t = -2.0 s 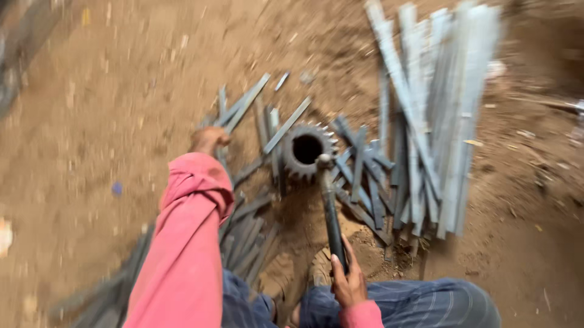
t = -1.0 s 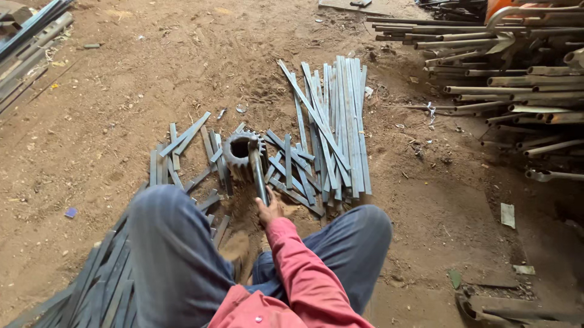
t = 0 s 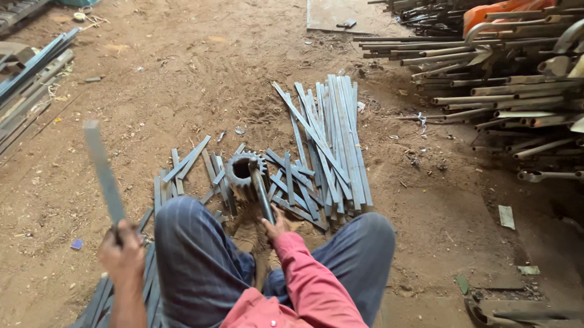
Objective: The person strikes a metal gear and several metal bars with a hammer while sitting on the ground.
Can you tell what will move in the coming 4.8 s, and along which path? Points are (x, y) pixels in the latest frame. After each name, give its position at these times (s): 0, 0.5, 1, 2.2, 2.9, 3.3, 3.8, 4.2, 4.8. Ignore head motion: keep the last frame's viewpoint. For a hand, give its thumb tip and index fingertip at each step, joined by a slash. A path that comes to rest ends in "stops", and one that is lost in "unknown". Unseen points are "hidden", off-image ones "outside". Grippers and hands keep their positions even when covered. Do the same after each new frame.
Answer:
ball-peen hammer with dark handle: (261, 192) (267, 205) (264, 206) (263, 209) (252, 173) (252, 181) (267, 200) stops
short flat steel bar: (107, 180) (221, 171) (244, 175) (244, 186) (250, 189) (253, 194) (245, 191) (220, 168) (247, 187)
left hand: (124, 223)/(135, 228) (227, 184)/(226, 193) (240, 196)/(242, 203) (245, 204)/(253, 206) (253, 211)/(262, 223) (255, 217)/(263, 227) (250, 203)/(247, 211) (218, 178)/(229, 175) (244, 191)/(253, 197)
right hand: (263, 221)/(273, 205) (271, 219)/(273, 230) (272, 228)/(266, 241) (267, 240)/(274, 241) (260, 208)/(265, 206) (264, 205)/(270, 202) (277, 228)/(285, 223) (277, 229)/(283, 228) (276, 231)/(280, 230)

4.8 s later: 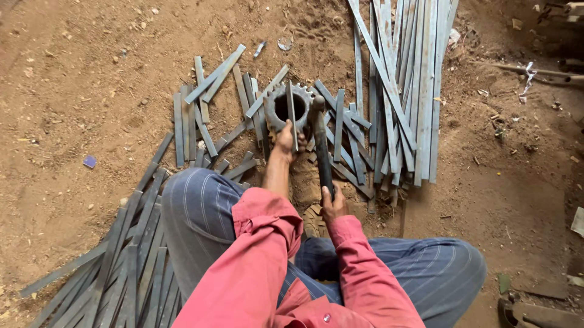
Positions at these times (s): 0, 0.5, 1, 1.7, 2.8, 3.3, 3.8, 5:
ball-peen hammer with dark handle: (322, 149) (320, 147) (322, 144) (334, 104) (325, 150) stops
short flat steel bar: (292, 116) (292, 109) (286, 116) (292, 122) (290, 111) (288, 109) (288, 105) (293, 100)
left hand: (288, 119)/(298, 131) (286, 108)/(296, 120) (286, 141)/(294, 155) (292, 146)/(298, 160) (284, 107)/(293, 118) (293, 130)/(297, 135) (294, 130)/(299, 132) (288, 102)/(300, 111)
right hand: (326, 188)/(328, 183) (324, 189)/(327, 186) (320, 192)/(325, 192) (325, 159)/(329, 154) (328, 187)/(331, 188) (328, 189)/(330, 188) (326, 189)/(328, 192) (324, 190)/(326, 194)

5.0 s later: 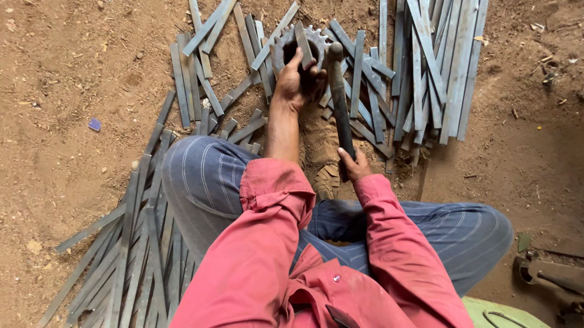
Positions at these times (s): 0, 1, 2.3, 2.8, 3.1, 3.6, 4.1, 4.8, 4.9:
ball-peen hammer with dark handle: (340, 106) (320, 82) (337, 90) (337, 91) (341, 95) (342, 97) (343, 96) (359, 75) (395, 125)
short flat steel bar: (304, 46) (300, 69) (292, 65) (301, 58) (310, 49) (301, 61) (303, 46) (292, 49) (293, 53)
left hand: (298, 48)/(312, 59) (300, 96)/(309, 110) (281, 96)/(283, 100) (292, 92)/(301, 98) (312, 65)/(321, 79) (298, 103)/(296, 113) (305, 63)/(314, 76) (296, 97)/(292, 103) (295, 103)/(293, 107)
right hand: (340, 149)/(342, 153) (331, 134)/(334, 139) (333, 133)/(341, 140) (332, 136)/(338, 145) (336, 137)/(341, 143) (335, 141)/(341, 151) (336, 139)/(340, 151) (343, 143)/(350, 136) (344, 148)/(350, 141)

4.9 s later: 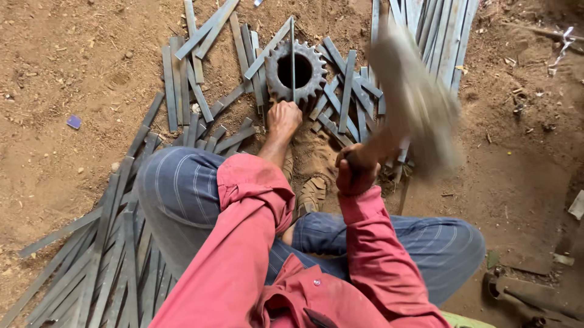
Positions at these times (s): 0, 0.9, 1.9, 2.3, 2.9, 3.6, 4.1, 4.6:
ball-peen hammer with dark handle: (388, 137) (321, 76) (328, 108) (326, 109) (332, 103) (406, 59) (340, 81) (331, 104)
short flat steel bar: (293, 62) (295, 64) (293, 71) (298, 55) (293, 64) (299, 70) (301, 74) (291, 58)
left hand: (292, 110)/(289, 114) (298, 114)/(293, 117) (289, 96)/(287, 101) (298, 67)/(299, 67) (285, 99)/(283, 105) (290, 108)/(287, 115) (294, 110)/(289, 117) (286, 77)/(278, 89)
right hand: (338, 157)/(344, 150) (325, 127)/(334, 121) (327, 150)/(339, 146) (326, 151)/(335, 149) (329, 155)/(335, 156) (359, 132)/(357, 124) (339, 136)/(343, 137) (335, 147)/(344, 143)

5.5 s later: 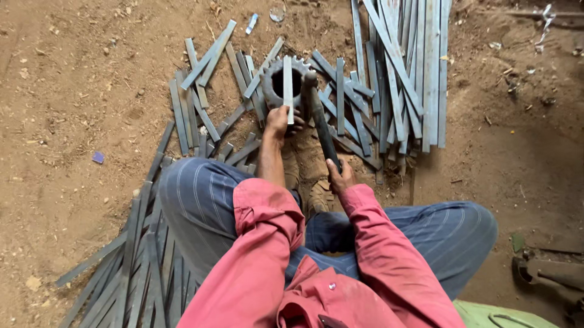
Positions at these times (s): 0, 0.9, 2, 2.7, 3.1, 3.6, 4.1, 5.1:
ball-peen hammer with dark handle: (320, 125) (326, 128) (376, 164) (304, 86) (323, 113) (324, 119) (329, 122) (314, 123)
short flat steel bar: (288, 90) (288, 90) (281, 83) (282, 89) (285, 94) (283, 75) (273, 89) (265, 87)
left hand: (287, 104)/(298, 111) (287, 105)/(298, 112) (284, 111)/(288, 129) (286, 118)/(291, 136) (290, 118)/(287, 130) (279, 81)/(295, 86) (270, 116)/(277, 129) (273, 102)/(262, 118)
right hand: (328, 159)/(330, 163) (331, 162)/(330, 173) (328, 162)/(338, 154) (314, 134)/(325, 122) (329, 158)/(341, 142) (326, 161)/(340, 150) (326, 164)/(335, 164) (320, 173)/(332, 159)

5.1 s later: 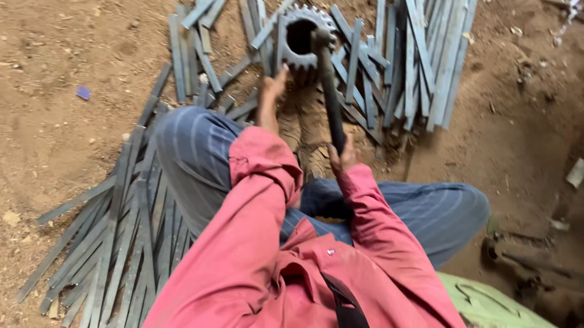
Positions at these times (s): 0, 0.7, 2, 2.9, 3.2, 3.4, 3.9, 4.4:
ball-peen hammer with dark handle: (330, 91) (322, 102) (335, 103) (323, 107) (332, 85) (372, 131) (337, 4) (300, 46)
short flat steel bar: (281, 46) (295, 41) (299, 44) (291, 34) (288, 38) (285, 41) (285, 47) (284, 69)
left hand: (288, 63)/(273, 80) (291, 55)/(289, 55) (294, 44)/(308, 53) (285, 72)/(289, 86) (285, 75)/(290, 90) (285, 78)/(289, 88) (287, 85)/(293, 102) (288, 103)/(294, 120)
right hand: (329, 143)/(343, 131) (323, 145)/(333, 144) (328, 144)/(331, 148) (319, 152)/(332, 148) (325, 145)/(334, 139) (330, 133)/(339, 124) (332, 85)/(344, 71) (312, 102)/(326, 90)

